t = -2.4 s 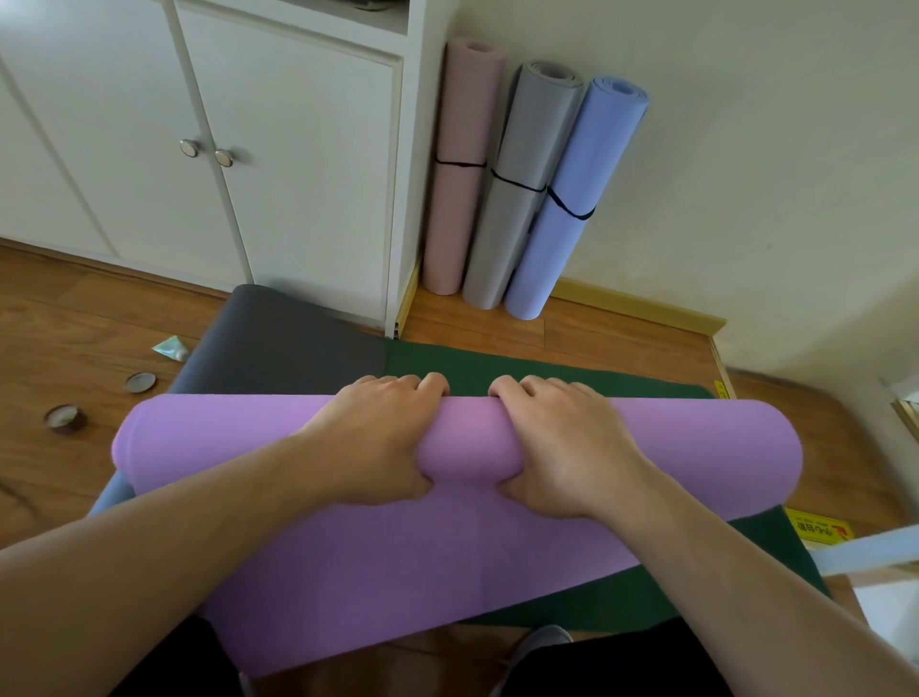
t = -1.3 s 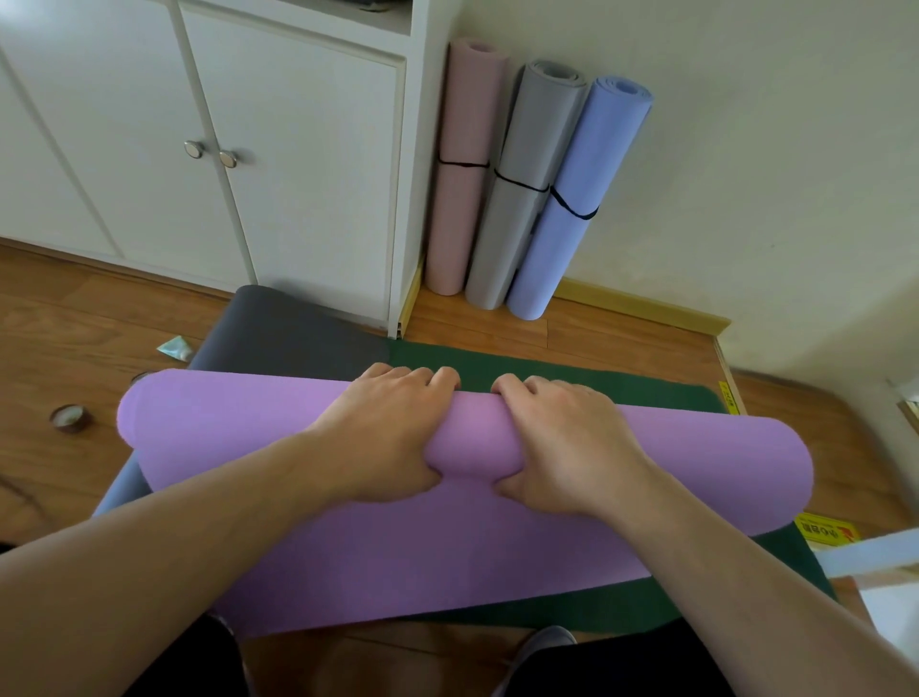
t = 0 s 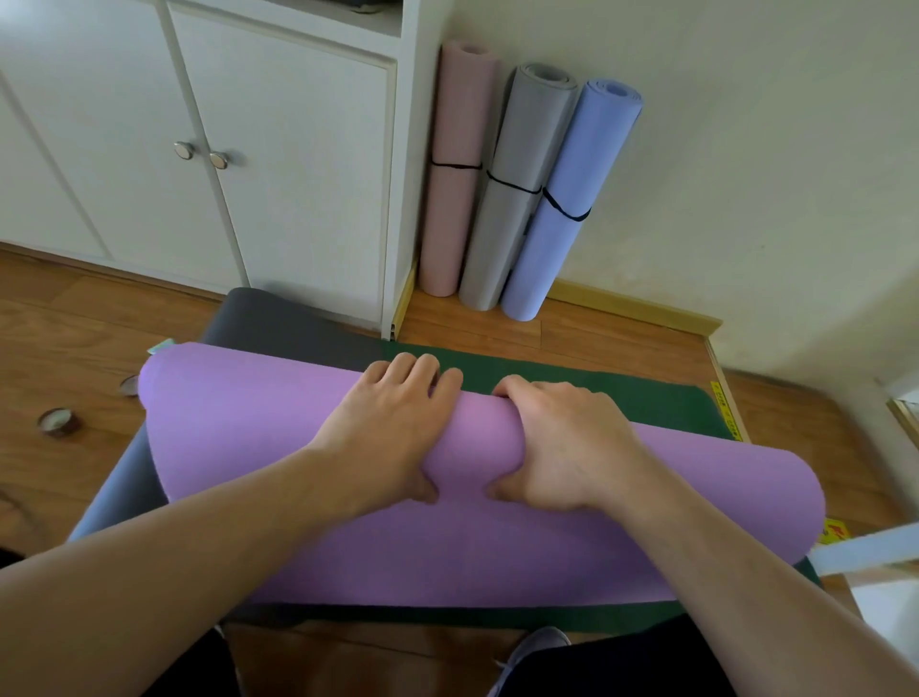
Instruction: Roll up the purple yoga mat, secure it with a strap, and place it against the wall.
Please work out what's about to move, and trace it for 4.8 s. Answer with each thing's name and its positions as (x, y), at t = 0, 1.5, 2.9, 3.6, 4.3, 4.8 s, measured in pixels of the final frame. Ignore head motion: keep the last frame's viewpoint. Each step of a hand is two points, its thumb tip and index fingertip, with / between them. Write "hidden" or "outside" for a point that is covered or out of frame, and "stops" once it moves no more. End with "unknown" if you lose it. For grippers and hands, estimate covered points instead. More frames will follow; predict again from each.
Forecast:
left hand: (437, 495)/(451, 380) (445, 493)/(446, 408) (431, 504)/(442, 413) (441, 497)/(440, 413) (437, 512)/(438, 421) (443, 512)/(436, 429)
right hand: (484, 488)/(496, 405) (477, 509)/(482, 419) (474, 512)/(477, 424) (480, 520)/(477, 399) (477, 523)/(480, 426) (490, 531)/(491, 431)

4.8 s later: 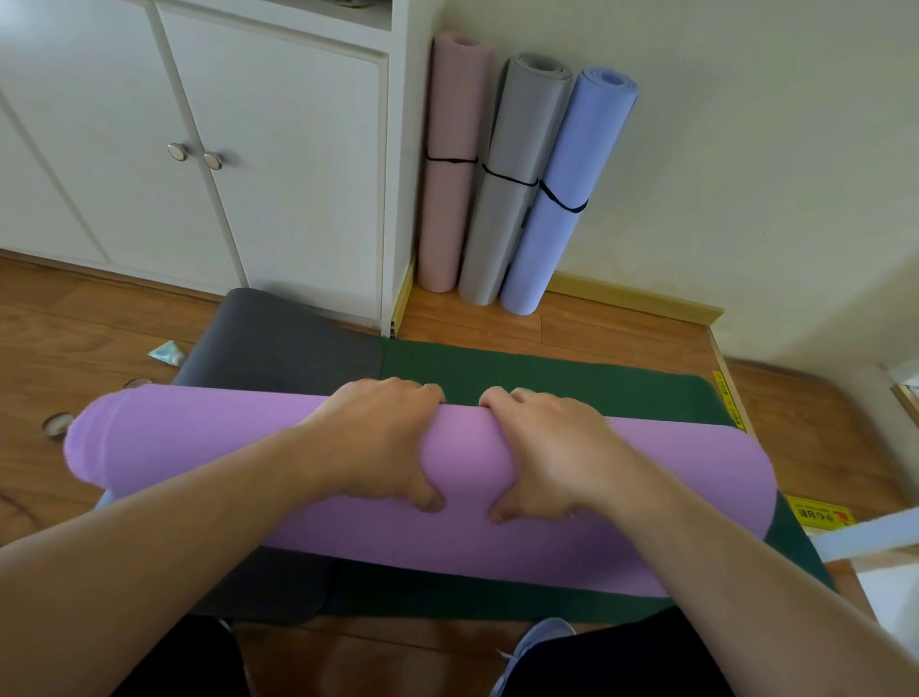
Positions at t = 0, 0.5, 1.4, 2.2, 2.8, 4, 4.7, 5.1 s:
left hand: (445, 505)/(436, 423) (445, 493)/(439, 409) (433, 510)/(447, 395) (428, 483)/(429, 398) (437, 490)/(443, 397) (440, 490)/(451, 396) (439, 497)/(445, 398) (437, 507)/(465, 366)
right hand: (492, 524)/(491, 424) (486, 514)/(480, 405) (480, 501)/(480, 405) (477, 499)/(477, 374) (484, 512)/(480, 387) (483, 503)/(481, 392) (486, 521)/(479, 398) (481, 505)/(483, 400)

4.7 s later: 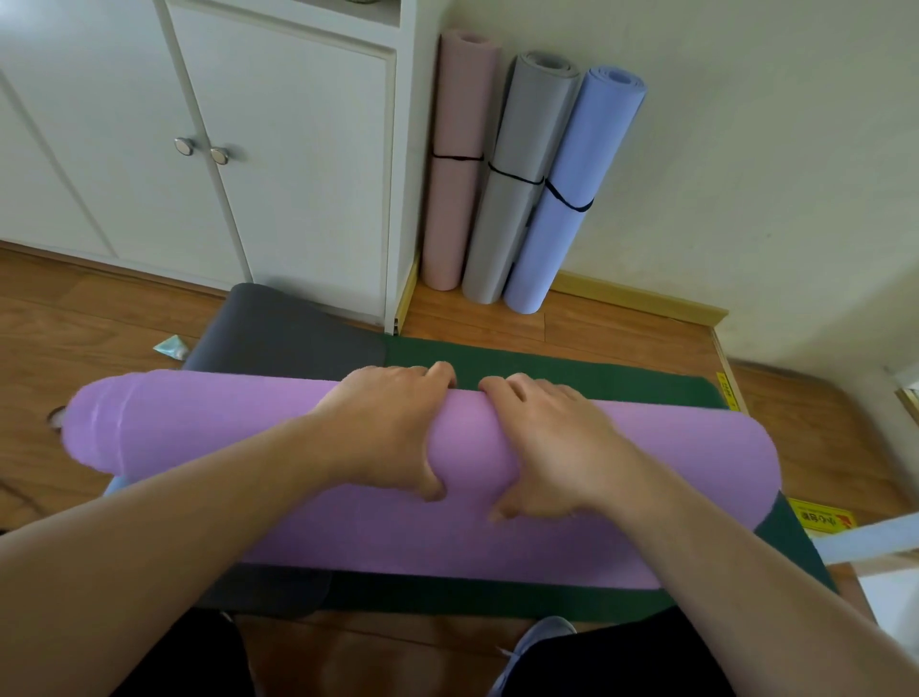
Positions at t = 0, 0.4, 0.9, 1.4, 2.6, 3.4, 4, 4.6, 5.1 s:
left hand: (442, 494)/(449, 395) (440, 504)/(469, 363) (444, 511)/(460, 382) (435, 499)/(445, 400) (444, 509)/(443, 407) (441, 507)/(448, 396) (433, 504)/(436, 405) (448, 500)/(433, 404) (452, 502)/(457, 392)
right hand: (488, 519)/(483, 396) (484, 502)/(486, 397) (481, 494)/(480, 387) (485, 514)/(478, 405) (483, 528)/(468, 390) (484, 508)/(472, 398) (483, 512)/(472, 396) (492, 521)/(475, 371) (488, 502)/(487, 398)

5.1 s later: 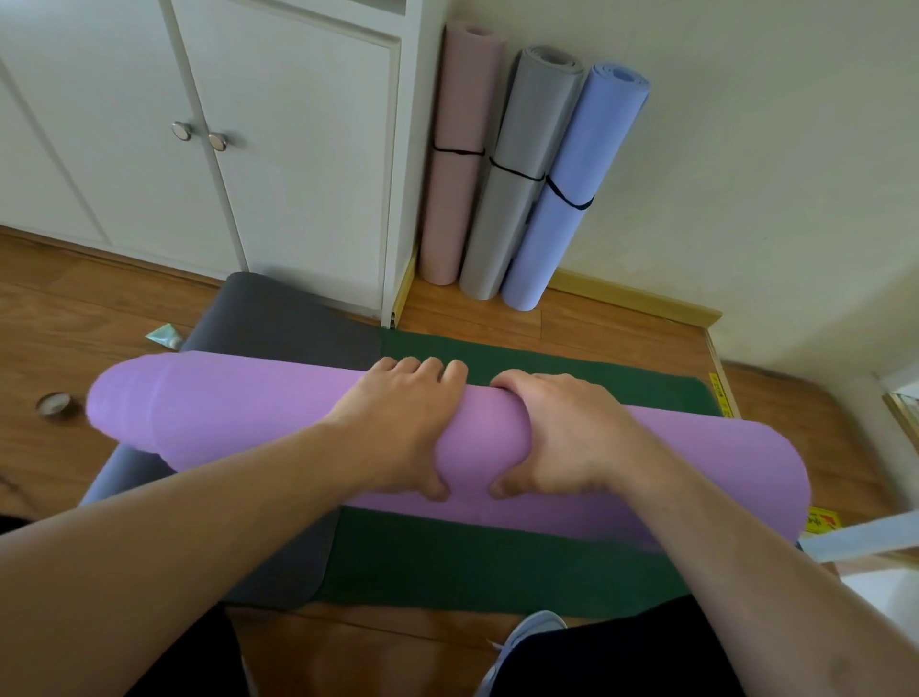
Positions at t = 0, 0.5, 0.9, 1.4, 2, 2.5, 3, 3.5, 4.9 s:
purple yoga mat: (468, 448) (449, 452) (472, 451) (447, 439) (460, 437) (441, 430) (491, 334) (465, 274) (434, 389)
left hand: (450, 494)/(458, 385) (437, 513)/(438, 398) (441, 504)/(479, 378) (442, 495)/(439, 397) (449, 491)/(447, 397) (448, 480)/(426, 402) (488, 357)/(444, 348) (512, 328)/(453, 211) (515, 351)/(471, 224)
right hand: (486, 495)/(486, 391) (474, 503)/(471, 399) (488, 498)/(494, 416) (474, 498)/(464, 380) (488, 504)/(469, 360) (481, 482)/(453, 367) (496, 403)/(536, 314) (484, 381)/(507, 271) (371, 144)/(432, 203)

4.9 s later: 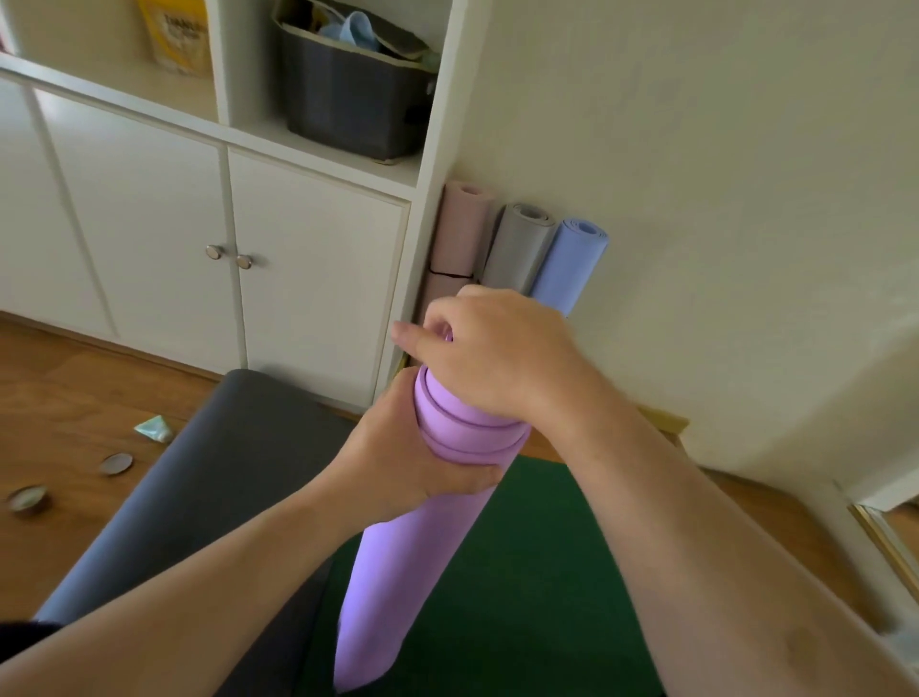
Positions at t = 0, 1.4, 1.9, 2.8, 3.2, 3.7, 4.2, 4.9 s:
purple yoga mat: (431, 514) (378, 545) (375, 551) (373, 542) (415, 537) (435, 526) (553, 571) (654, 683)
left hand: (499, 480)/(464, 371) (463, 479)/(410, 376) (384, 477)/(352, 465) (384, 454)/(351, 435) (407, 451)/(410, 384) (505, 501)/(450, 381) (616, 573)/(600, 424) outside
right hand: (394, 322)/(435, 358) (363, 338)/(382, 389) (389, 363)/(401, 397) (388, 367)/(405, 401) (432, 359)/(430, 394) (466, 363)/(455, 387) (603, 534)/(615, 441) outside

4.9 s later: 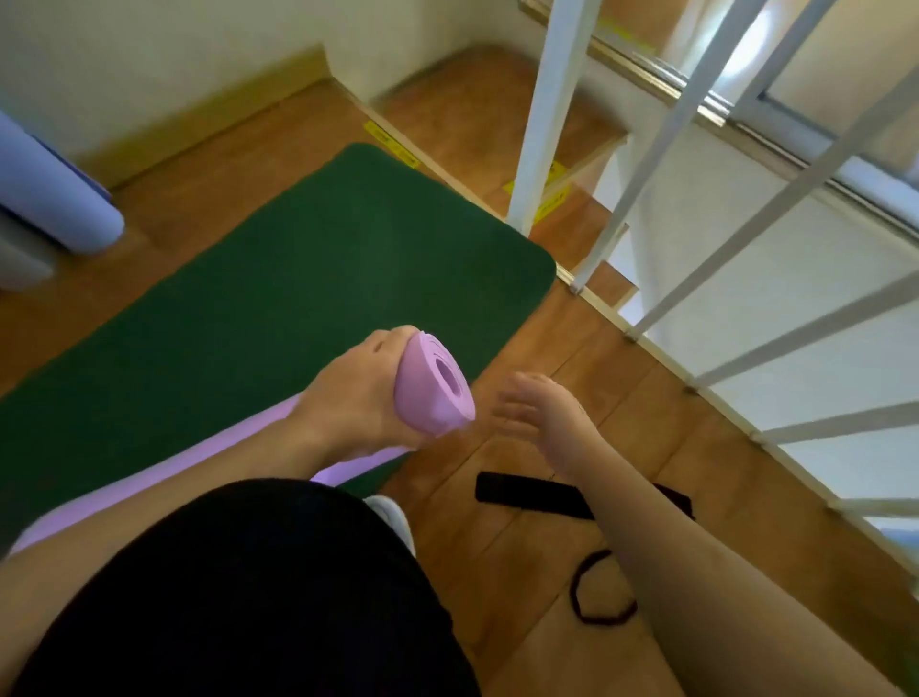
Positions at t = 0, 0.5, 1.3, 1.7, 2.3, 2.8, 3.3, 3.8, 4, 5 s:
purple yoga mat: (294, 438) (346, 452) outside hidden hidden hidden outside outside outside outside
black elastic loop strap: (603, 588) (592, 604) hidden hidden hidden hidden hidden hidden hidden hidden
left hand: (447, 447)/(430, 339) (457, 464)/(451, 360) outside unknown
right hand: (509, 383)/(508, 385) (603, 575)/(604, 572) outside unknown

